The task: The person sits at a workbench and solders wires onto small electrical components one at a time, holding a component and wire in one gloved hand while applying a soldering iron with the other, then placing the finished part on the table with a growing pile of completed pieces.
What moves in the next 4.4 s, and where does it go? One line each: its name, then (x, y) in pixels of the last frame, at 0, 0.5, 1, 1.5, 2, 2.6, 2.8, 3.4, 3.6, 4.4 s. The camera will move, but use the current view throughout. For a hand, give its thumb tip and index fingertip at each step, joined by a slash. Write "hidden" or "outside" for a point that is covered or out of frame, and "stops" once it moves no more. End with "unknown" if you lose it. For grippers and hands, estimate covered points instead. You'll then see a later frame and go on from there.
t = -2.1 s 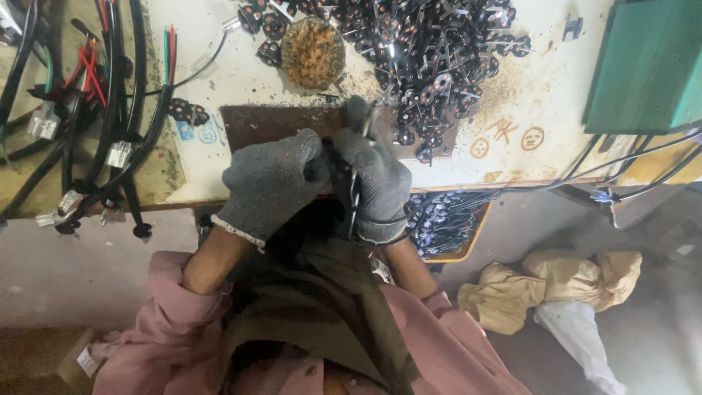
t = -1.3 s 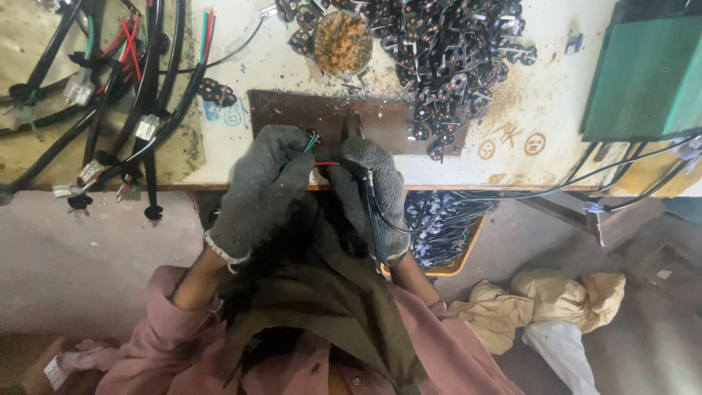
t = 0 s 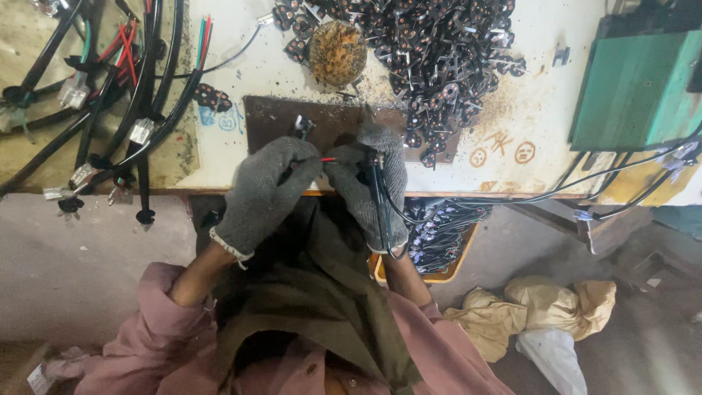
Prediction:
soldering iron: (377, 181) (385, 184) (381, 206) (383, 191) (391, 186) (360, 189) (361, 191) (362, 185) (362, 185) (374, 214)
black cable with red and green wires: (309, 160) (316, 156) (315, 164) (310, 172) (296, 55) (321, 182) (324, 173) (321, 150) stops
left hand: (314, 166)/(310, 158) (317, 156)/(319, 156) (321, 181)/(316, 174) (315, 178)/(314, 173) (293, 67)/(287, 64) (324, 188)/(329, 180) (322, 173)/(319, 163) (321, 158)/(318, 151) (316, 150)/(314, 147) (320, 157)/(316, 152)
right hand: (332, 170)/(342, 150) (337, 172)/(347, 161) (341, 187)/(345, 172) (336, 174)/(345, 164) (359, 151)/(361, 145) (341, 170)/(340, 144) (332, 172)/(341, 149) (325, 170)/(342, 144) (326, 169)/(341, 144) (357, 211)/(362, 188)

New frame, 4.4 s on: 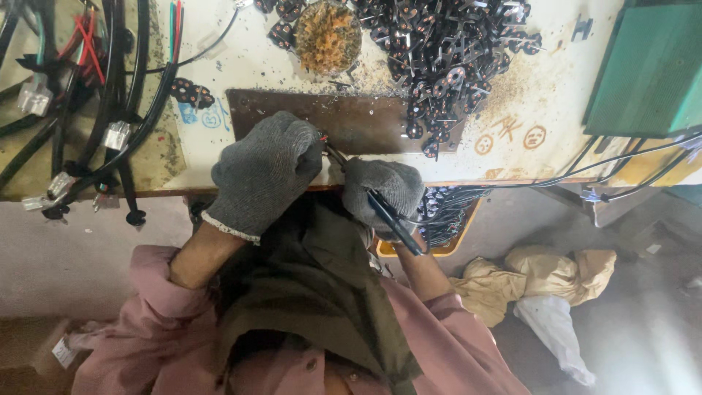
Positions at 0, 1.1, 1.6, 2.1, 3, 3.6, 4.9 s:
soldering iron: (374, 199) (368, 206) (369, 201) (437, 211) (404, 186) (382, 176) (421, 167)
black cable with red and green wires: (319, 140) (318, 141) (322, 143) (292, 141) (277, 136) (283, 137) hidden
small black switch component: hidden hidden hidden hidden (359, 125) (346, 126) (361, 110)
left hand: (315, 148)/(310, 143) (320, 156)/(310, 150) (320, 151)/(308, 150) (286, 140)/(287, 142) (279, 138)/(275, 138) (283, 144)/(282, 146) (270, 150)/(275, 125)
right hand: (357, 196)/(361, 173) (351, 194)/(348, 180) (354, 195)/(352, 175) (383, 181)/(383, 168) (371, 148)/(391, 123) (358, 149)/(358, 129) (398, 144)/(404, 121)

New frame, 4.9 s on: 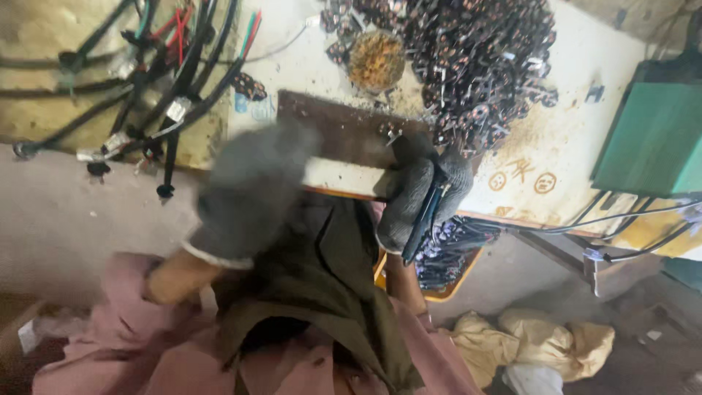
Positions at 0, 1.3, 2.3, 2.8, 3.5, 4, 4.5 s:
soldering iron: (434, 192) (441, 231) (398, 205) (393, 181) (377, 180) (383, 212) (375, 214)
black cable with red and green wires: (197, 113) (314, 179) (338, 190) (342, 85) (325, 144) (334, 147) (338, 149)
small black switch component: (389, 132) (389, 132) (389, 132) (379, 130) (347, 143) stops
left hand: (303, 147)/(312, 126) (309, 183)/(307, 184) (327, 201)/(328, 193) (349, 77)/(342, 76) (323, 148)/(319, 138) (329, 153)/(319, 153) (336, 154)/(328, 153)
right hand: (417, 167)/(424, 149) (360, 188)/(367, 190) (346, 197)/(370, 179) (376, 149)/(399, 133) (356, 155)/(376, 134) (363, 208)/(373, 187) (352, 203)/(362, 186)

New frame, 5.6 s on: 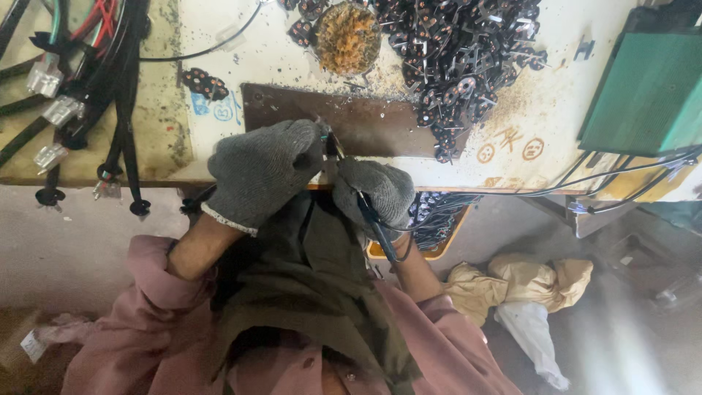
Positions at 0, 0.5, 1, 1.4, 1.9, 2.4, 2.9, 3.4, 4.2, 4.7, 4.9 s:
soldering iron: (364, 201) (366, 198) (452, 206) (408, 199) (364, 169) (377, 183) (383, 180) (384, 178) (386, 176) (395, 175) (392, 177)
black cable with red and green wires: (318, 137) (319, 139) (316, 138) (328, 144) (327, 145) (297, 159) (311, 154) (314, 144) (320, 148) (315, 42) (301, 50)
small black switch component: (322, 128) (326, 133) (323, 132) (335, 140) (337, 138) (308, 135) (308, 118) (312, 118) (320, 121) outside outside
left hand: (316, 148)/(310, 138) (315, 149)/(309, 139) (313, 148)/(304, 146) (326, 148)/(316, 155) (324, 161)/(311, 154) (296, 141)/(294, 140) (305, 165)/(308, 155) (315, 160)/(313, 150) (319, 158)/(317, 154) (312, 49)/(303, 43) (310, 61)/(302, 56)
right hand: (341, 186)/(349, 171) (342, 189)/(351, 174) (413, 197)/(400, 181) (375, 178)/(398, 161) (342, 137)/(370, 121) (333, 166)/(351, 146) (330, 164)/(344, 153) (340, 163)/(361, 131) (343, 162)/(352, 143) (365, 142)/(367, 137) (363, 143)/(369, 140)

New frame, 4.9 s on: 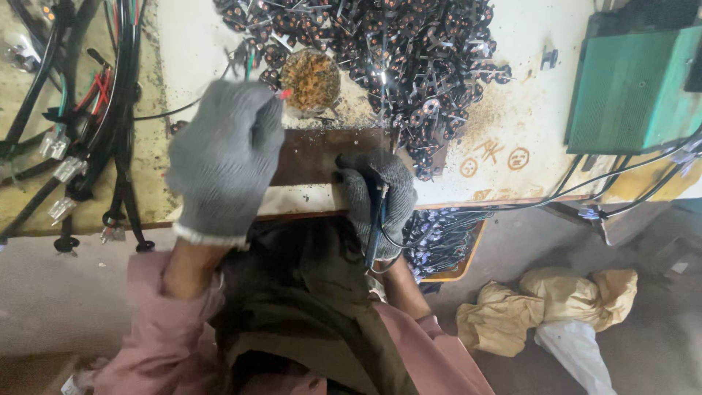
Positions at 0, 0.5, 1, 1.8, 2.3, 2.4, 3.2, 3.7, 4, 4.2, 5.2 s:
soldering iron: (382, 200) (351, 204) (354, 202) (379, 220) (362, 226) (363, 226) (364, 229) (356, 220) (411, 236) (376, 220) (333, 204)
black cable with red and green wires: (272, 94) (310, 198) (316, 192) (309, 168) (313, 170) (311, 171) (312, 171) (313, 165) (272, 173) (262, 170) (279, 171)
small black switch component: (246, 55) hidden hidden (318, 165) (319, 167) (316, 167) (317, 169) (318, 165) (288, 166) (280, 160) (294, 162)
left hand: (282, 103)/(273, 100) (301, 200)/(300, 191) (307, 192)/(304, 185) (304, 174)/(302, 171) (308, 176)/(303, 173) (311, 182)/(306, 172) (314, 185)/(308, 174) (312, 169)/(304, 171) (285, 172)/(282, 165) (273, 170)/(271, 167) (284, 166)/(280, 170)
right hand: (349, 170)/(355, 166) (332, 186)/(331, 164) (320, 191)/(331, 161) (349, 195)/(349, 177) (344, 205)/(343, 201) (344, 206)/(341, 201) (352, 223)/(352, 205) (331, 203)/(335, 190) (368, 193)/(354, 183) (348, 211)/(349, 199) (321, 178)/(311, 161)

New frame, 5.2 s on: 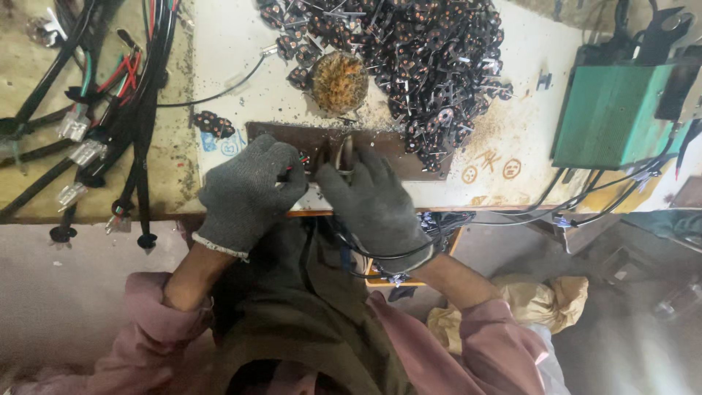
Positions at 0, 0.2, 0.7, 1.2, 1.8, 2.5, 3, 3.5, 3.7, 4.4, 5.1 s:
soldering iron: (342, 203) (357, 213) (364, 201) (405, 169) (390, 200) (387, 208) (391, 227) (380, 230) (381, 228) (376, 235) (387, 216)
black cable with red and green wires: (290, 169) (292, 170) (287, 183) hidden hidden hidden hidden hidden hidden hidden hidden
black cable with red and green wires: (142, 178) (142, 178) (142, 178) (142, 178) (142, 178) (287, 201) (296, 203) (300, 203) (300, 208) (312, 209) (321, 212)
small black switch component: (305, 160) (305, 162) (320, 175) hidden hidden hidden hidden hidden hidden hidden hidden
left hand: (294, 164)/(291, 168) (296, 169)/(294, 167) (286, 197)/(277, 177) (407, 259)/(422, 226) (74, 115)/(28, 80) (272, 223)/(274, 213) (294, 213)/(292, 207) (294, 212)/(290, 199) (295, 216)/(293, 206) (302, 229)/(302, 211) (309, 219)/(306, 208)
right hand: (332, 178)/(323, 161) (351, 195)/(334, 169) (337, 176)/(357, 162) (375, 167)/(386, 160) (364, 157)/(366, 139) (365, 185)/(349, 170) (352, 197)/(350, 200) (320, 209)/(313, 196) (325, 218)/(323, 210) (322, 220)/(320, 214) (337, 208)/(342, 197)

